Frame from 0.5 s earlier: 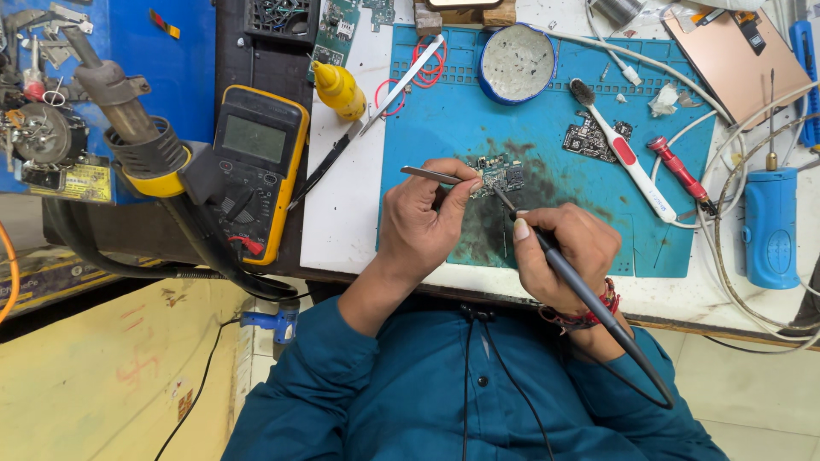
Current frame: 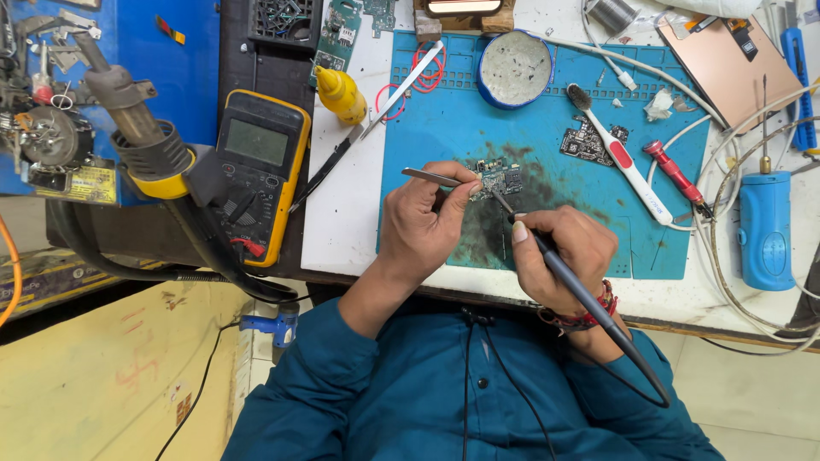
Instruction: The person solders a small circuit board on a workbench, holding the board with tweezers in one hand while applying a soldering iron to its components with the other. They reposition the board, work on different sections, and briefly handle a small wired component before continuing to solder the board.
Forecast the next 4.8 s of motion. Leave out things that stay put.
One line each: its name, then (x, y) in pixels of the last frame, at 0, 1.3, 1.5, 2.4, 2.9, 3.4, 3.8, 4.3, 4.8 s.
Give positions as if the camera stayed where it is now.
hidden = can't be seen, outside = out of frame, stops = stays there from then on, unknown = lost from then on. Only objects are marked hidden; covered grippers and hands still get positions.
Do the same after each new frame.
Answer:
grey soldering iron: (571, 279) (579, 261) stops

